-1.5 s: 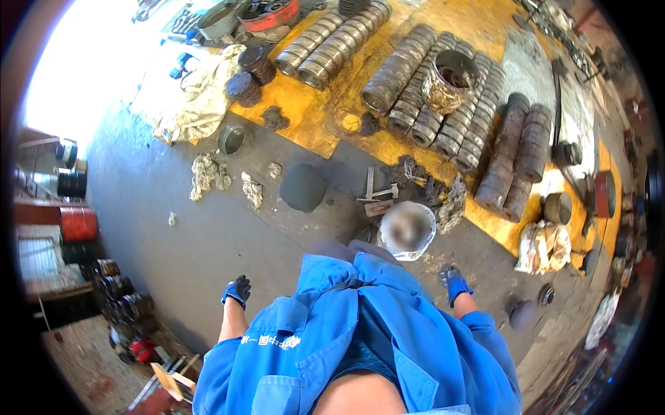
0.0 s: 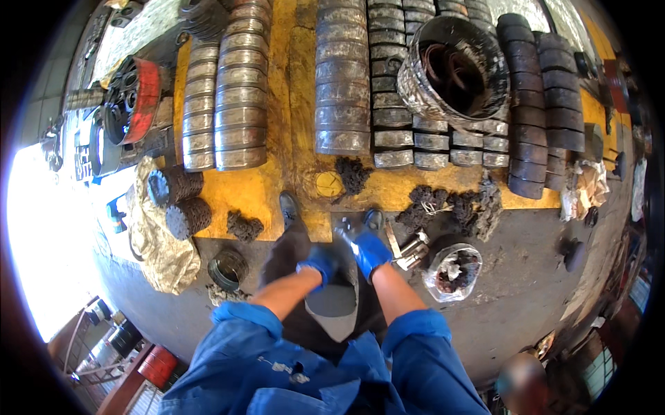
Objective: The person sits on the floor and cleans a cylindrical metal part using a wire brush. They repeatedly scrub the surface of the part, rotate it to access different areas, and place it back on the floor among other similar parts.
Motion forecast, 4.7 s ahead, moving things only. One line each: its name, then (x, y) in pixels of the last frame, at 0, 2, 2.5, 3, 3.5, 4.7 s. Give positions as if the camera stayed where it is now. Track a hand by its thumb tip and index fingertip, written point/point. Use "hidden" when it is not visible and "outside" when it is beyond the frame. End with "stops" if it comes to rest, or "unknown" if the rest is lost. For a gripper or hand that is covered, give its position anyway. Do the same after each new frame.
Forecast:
dark oily rag clump: (352, 174) (357, 172) (460, 194) hidden hidden hidden
off-white cotton waste wad: (272, 290) (272, 290) (272, 290) (272, 290) (274, 288) (246, 299)
left hand: (336, 259)/(334, 259) (299, 159)/(298, 156) (198, 162)/(196, 159) (251, 275)/(251, 275) (286, 289)/(290, 288) (246, 302)/(243, 300)
right hand: (342, 228)/(339, 219) (372, 180)/(368, 174) (468, 211)/(476, 200) (454, 214)/(462, 203) (379, 159)/(376, 144) (315, 178)/(311, 169)

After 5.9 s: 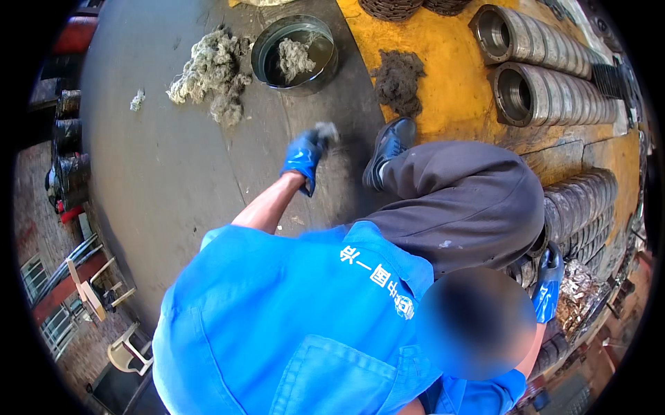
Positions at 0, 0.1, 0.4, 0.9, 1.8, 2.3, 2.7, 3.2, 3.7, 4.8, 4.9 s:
round dark metal pan: (295, 55) (295, 55) (296, 52) (292, 52) hidden hidden hidden hidden (340, 110) stops
flat metal scraper with T-handle: hidden hidden hidden hidden (416, 294) (409, 294) (400, 284) (436, 343) (562, 352) (527, 290) (525, 284)
wide steel ring: (548, 221) (548, 221) (548, 221) (548, 221) (548, 221) (548, 221) (548, 221) (548, 221) (536, 226) (516, 226) (515, 226)
left hand: (327, 144)/(328, 141) (325, 125)/(325, 118) (288, 83)/(286, 91) (299, 67)/(309, 68) (439, 94)/(437, 96) (380, 72)/(377, 72) outside (569, 215)/(558, 219) (544, 210)/(539, 218) (515, 209)/(520, 218) (512, 211)/(516, 220)
right hand: (549, 254)/(553, 246) (548, 257)/(552, 249) (550, 255)/(554, 247) (535, 311)/(539, 307) (407, 312)/(405, 311) (397, 300)/(388, 300) (393, 291)/(389, 291) (421, 342)/(422, 338) (538, 367)/(547, 349) (520, 308)/(528, 298) (518, 304)/(525, 294)

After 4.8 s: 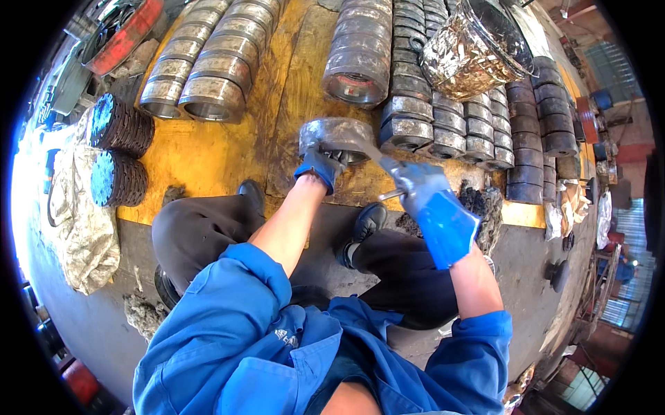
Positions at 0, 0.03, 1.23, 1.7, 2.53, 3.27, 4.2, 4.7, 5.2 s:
flat metal scraper with T-handle: (384, 161) (376, 162) (350, 146) (386, 175) (381, 160) (378, 146) (382, 148) (376, 141) (372, 135)
left hand: (314, 137)/(329, 131) (315, 141)/(330, 136) (328, 157)/(319, 135) (388, 174)/(395, 168) (383, 158)/(382, 155) (308, 131)/(307, 125) stops
right hand: (404, 179)/(391, 166) (397, 181)/(385, 168) (368, 166)/(354, 150) (399, 189)/(384, 176) (400, 178)/(382, 161) (404, 171)/(386, 153) (401, 164)/(387, 150) (398, 156)/(387, 143) (396, 153)/(383, 140)

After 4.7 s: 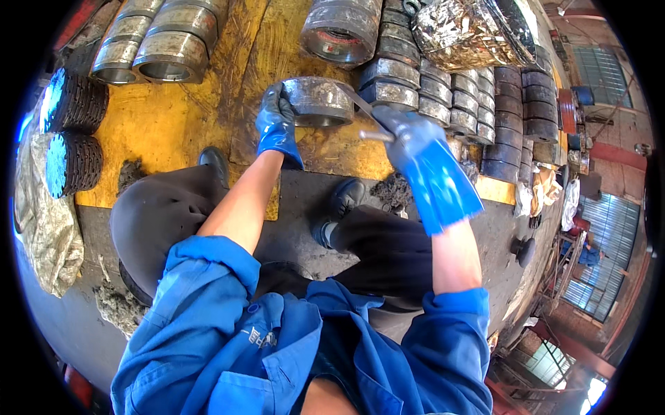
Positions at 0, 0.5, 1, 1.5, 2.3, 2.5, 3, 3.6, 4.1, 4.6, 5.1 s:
flat metal scraper with T-handle: (365, 108) (358, 100) (362, 114) (350, 117) (310, 116) (325, 113) (335, 103) (357, 124) (347, 119) (350, 117) (381, 105)
left hand: (275, 93)/(276, 82) (280, 97)/(282, 83) (279, 95)/(281, 82) (283, 100)/(283, 87) (283, 93)/(282, 88) (282, 91)/(278, 84) (284, 92)/(281, 85) (296, 128)/(298, 121) (335, 99)/(357, 95) (334, 97)/(351, 97) (376, 140)/(370, 134)
right hand: (391, 128)/(378, 111) (386, 123)/(372, 107) (390, 140)/(374, 121) (383, 137)/(352, 105) (347, 128)/(303, 100) (361, 126)/(317, 100) (366, 127)/(346, 109) (369, 134)/(361, 114) (372, 125)/(369, 127) (370, 123)/(367, 129) (427, 119)/(421, 118)

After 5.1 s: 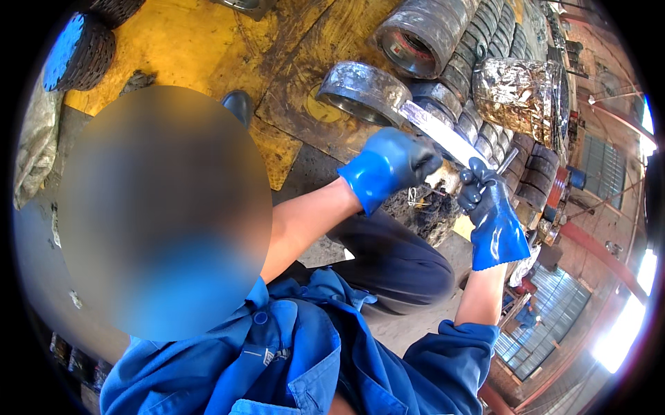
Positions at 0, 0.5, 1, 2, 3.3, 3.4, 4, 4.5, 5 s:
flat metal scraper with T-handle: (442, 134) (443, 145) (436, 135) (421, 129) (387, 101) (372, 92) (388, 104) (387, 98) (402, 112)
left hand: (435, 166)/(430, 157) (435, 136)/(449, 128) (430, 136)/(439, 119) (406, 122)/(412, 113) (395, 115)/(397, 93) (391, 115)/(394, 93) (396, 100)/(401, 91) (400, 105)/(405, 91) (406, 122)/(409, 107)
right hand: (475, 165)/(470, 162) (454, 156)/(444, 157) (453, 132)/(436, 136) (441, 130)/(430, 140) (378, 88)/(372, 104) (369, 83)/(364, 103) (389, 95)/(381, 107) (394, 100)/(385, 103) (417, 119)/(407, 131)

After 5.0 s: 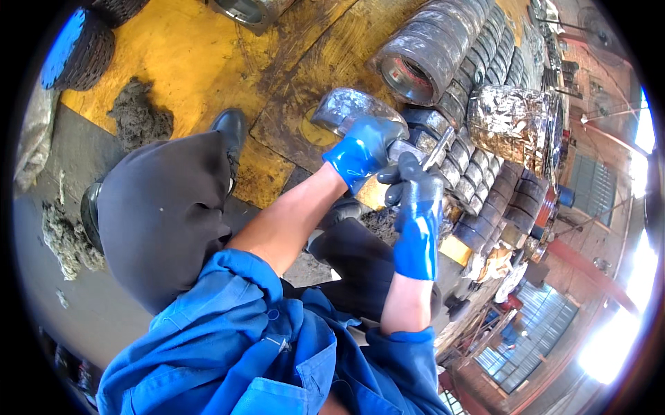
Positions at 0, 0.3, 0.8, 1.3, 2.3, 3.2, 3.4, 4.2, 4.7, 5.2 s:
flat metal scraper with T-handle: (399, 149) (412, 162) (419, 175) (423, 176) (433, 173) (430, 177) (433, 185) (423, 171) (441, 190) (439, 198)
left hand: (402, 158)/(406, 144) (416, 170)/(420, 154) (413, 170)/(415, 163) (418, 172)/(423, 163) (419, 169)/(432, 160) (420, 170)/(426, 166) (420, 174)/(426, 170) (417, 165)/(423, 160) (432, 188)/(436, 183) (427, 189)/(437, 185)
right hand: (413, 160)/(403, 170) (424, 172)/(413, 176) (434, 189)/(421, 187) (439, 185)/(429, 180) (445, 183)/(432, 192) (447, 189)/(438, 188) (451, 196)/(442, 199) (440, 180)/(429, 182) (452, 197)/(443, 206) (452, 205)/(440, 208)

